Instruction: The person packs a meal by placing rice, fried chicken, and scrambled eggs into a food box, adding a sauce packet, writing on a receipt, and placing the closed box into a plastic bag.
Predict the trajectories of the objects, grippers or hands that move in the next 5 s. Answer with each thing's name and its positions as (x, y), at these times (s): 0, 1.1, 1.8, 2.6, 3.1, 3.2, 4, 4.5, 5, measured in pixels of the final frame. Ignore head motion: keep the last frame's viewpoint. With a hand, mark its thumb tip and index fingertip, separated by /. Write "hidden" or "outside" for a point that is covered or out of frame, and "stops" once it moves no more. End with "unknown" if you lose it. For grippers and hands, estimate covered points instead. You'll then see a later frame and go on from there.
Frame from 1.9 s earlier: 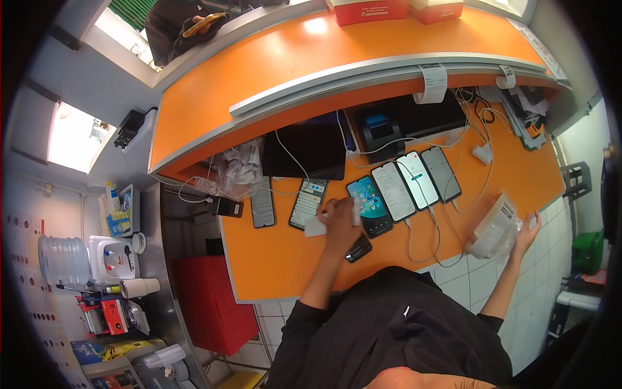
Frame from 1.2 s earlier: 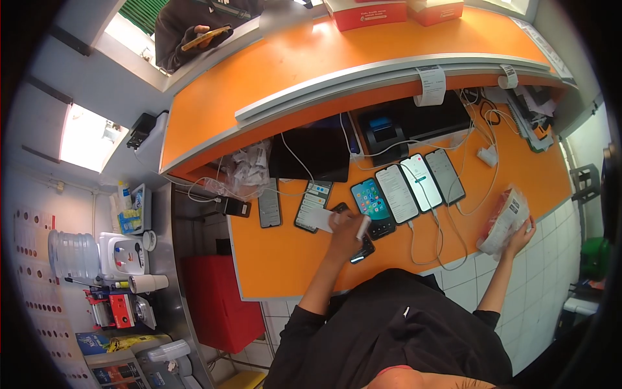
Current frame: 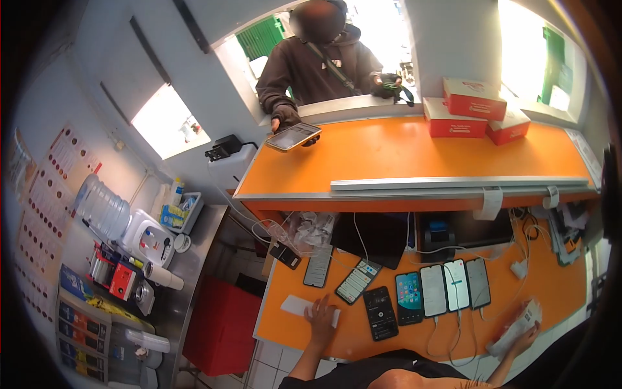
bagged meal box with receipt attached: (515, 329) (519, 322) (524, 303) (358, 170) (350, 150) (351, 147) (351, 147) hidden hidden
long white order receipt: (303, 308) (278, 314) (278, 315) (277, 316) (276, 316) (277, 316) (412, 370) hidden hidden
left hand: (335, 315)/(335, 308) (305, 305)/(300, 293) unknown
right hand: (535, 327)/(537, 322) (532, 325)/(533, 322) (556, 291)/(560, 281) (374, 190)/(372, 147) (369, 174)/(359, 145) (374, 173)/(364, 148) outside/(462, 377) unknown

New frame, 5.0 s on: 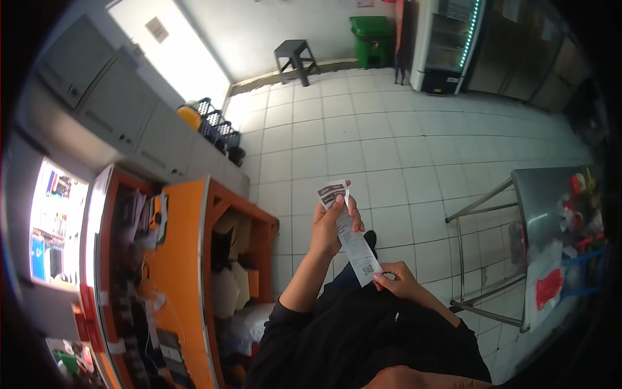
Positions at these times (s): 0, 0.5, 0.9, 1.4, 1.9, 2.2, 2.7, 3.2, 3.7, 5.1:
long white order receipt: (350, 233) (466, 107) (501, 88) (519, 76) (564, 122) (580, 133) (590, 157) (592, 177) (593, 172) (588, 167)
left hand: (339, 194)/(347, 180) (473, 90)/(475, 92) (506, 76)/(507, 84) (516, 67)/(523, 80) (567, 117)/(567, 129) (581, 130)/(581, 141) (593, 154)/(591, 166) (594, 179)/(590, 183) (594, 174)/(591, 175) (590, 170)/(588, 171)
right hand: (375, 276)/(371, 281) (468, 133)/(459, 139) (499, 104)/(493, 110) (524, 92)/(522, 94) (585, 217)/(586, 220) (580, 235)/(580, 242) (582, 228)/(579, 231) (595, 176)/(595, 179) unknown

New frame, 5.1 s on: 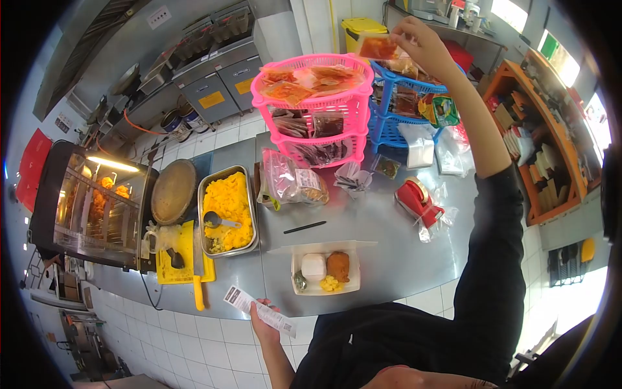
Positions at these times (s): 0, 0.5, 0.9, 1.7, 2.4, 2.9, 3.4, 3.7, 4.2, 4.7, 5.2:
long white order receipt: (259, 311) (264, 313) (272, 321) (370, 296) (391, 258) (399, 250) stops
black pen: (305, 227) (305, 227) (305, 227) (305, 227) (415, 221) (409, 251) (415, 257) (410, 259) (418, 268) (417, 261) (394, 238)
red sauce packet: (377, 47) (324, 255) stops
brown sauce packet: hidden hidden (442, 65) (316, 280) (316, 280) (316, 280) (316, 280) (316, 280) (316, 280) (316, 280) hidden
left hand: (250, 303)/(260, 302) (253, 307)/(263, 305) (265, 316)/(274, 312) (363, 310)/(371, 301) (394, 277)/(383, 255) (401, 275)/(386, 243) (402, 274)/(386, 241) (401, 275)/(386, 242) (401, 273)/(386, 242) (402, 275)/(388, 242) (340, 248)/(330, 235)
right hand: (394, 42)/(396, 40) (344, 219)/(341, 209) (448, 68)/(450, 68) (351, 222)/(348, 216) (405, 227)/(406, 224) (396, 253)/(397, 248) (400, 257)/(401, 253) (400, 256)/(401, 253) (404, 267)/(406, 264) (407, 258)/(409, 255) (400, 245)/(411, 237)

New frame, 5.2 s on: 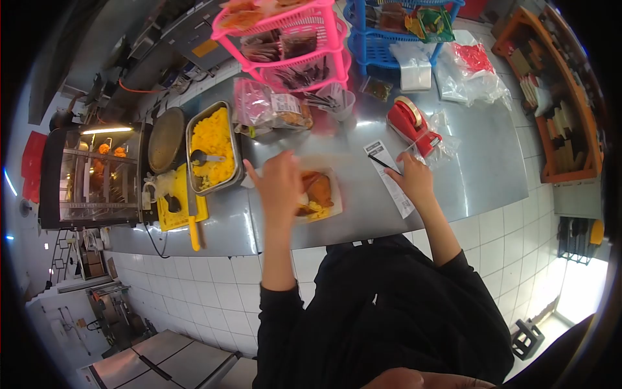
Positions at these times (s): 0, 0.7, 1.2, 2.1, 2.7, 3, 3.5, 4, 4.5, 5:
white and red food box: (311, 194) (315, 197) (325, 197) (321, 198) (331, 180) (329, 168) (329, 168) (331, 168) (327, 166) (320, 171)
left hand: (311, 172)/(301, 158) (285, 199)/(266, 195) (293, 209)/(291, 195) (314, 231)/(323, 205) (351, 199)/(352, 173) (352, 182)/(347, 154) (352, 183)/(344, 151) (347, 191)/(342, 150) (354, 179)/(343, 151) (354, 177)/(345, 154)
right hand: (387, 173)/(401, 165) (326, 192)/(345, 156) (343, 190)/(350, 164) (347, 227)/(326, 224) (438, 130)/(441, 134) (441, 143)/(436, 151) (411, 170)/(409, 171) (349, 177)/(353, 184) (353, 182)/(357, 173) (484, 81)/(483, 77)

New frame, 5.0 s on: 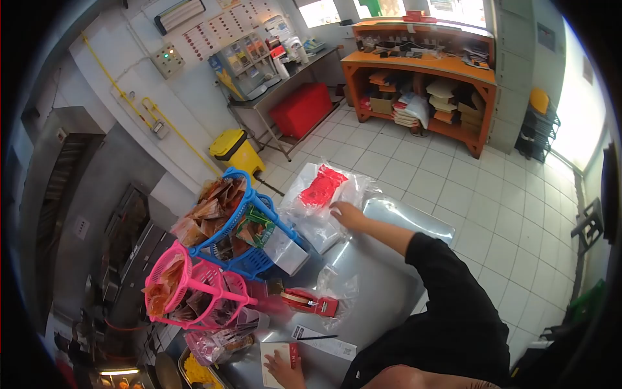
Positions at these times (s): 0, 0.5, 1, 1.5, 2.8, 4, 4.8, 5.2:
crumpled clear plastic wrapper: hidden hidden hidden (318, 197) (295, 205) (330, 253) (315, 232) (315, 229)
red-printed pack of plastic bags: (324, 197) (325, 193) (315, 189) (309, 189) (309, 189) (309, 189) (315, 189) (320, 194)
left hand: (296, 361)/(278, 351) (296, 361)/(276, 352) (295, 362)/(275, 351) (293, 361)/(275, 351) (293, 360)/(274, 351) (349, 286)/(331, 272) (355, 253)/(343, 237) (358, 267)/(342, 251)
right hand: (331, 212)/(330, 208) (332, 202)/(327, 195) (329, 198)/(327, 194) (333, 205)/(324, 191) (301, 191)/(298, 190) (342, 244)/(335, 237) (336, 204)/(332, 195) (314, 179)/(314, 179)

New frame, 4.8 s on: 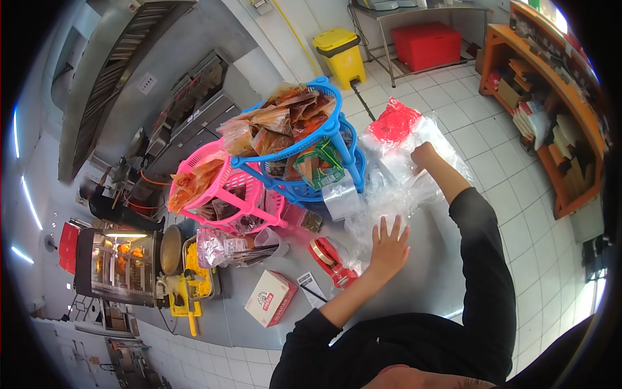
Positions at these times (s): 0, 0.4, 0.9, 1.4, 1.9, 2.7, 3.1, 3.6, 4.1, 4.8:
clear plastic carrier bag: hidden (407, 158) (379, 294) (351, 262) (397, 214) (385, 238) (367, 323) (346, 310) (332, 332) (344, 323)
crumpled clear plastic wrapper: (384, 209) (386, 224) (386, 224) (434, 236) (487, 188) hidden hidden hidden hidden hidden
red-printed pack of plastic bags: (410, 146) (413, 159) stops
left hand: (407, 250)/(407, 227) (400, 282)/(397, 256) (345, 292)/(347, 284) (344, 240)/(349, 225) (411, 173)/(413, 169) (411, 241)/(414, 225) (348, 303)/(330, 275) (289, 324)/(266, 305) (274, 323)/(263, 312) (325, 343)/(326, 337)
right hand: (421, 175)/(423, 163) (417, 142)/(416, 141) (381, 333)/(377, 323) (453, 264)/(458, 250) (478, 231)/(481, 210) (424, 266)/(426, 246) (363, 320)/(358, 297) (389, 276)/(346, 299) (346, 331)/(345, 330) (332, 350)/(350, 342)

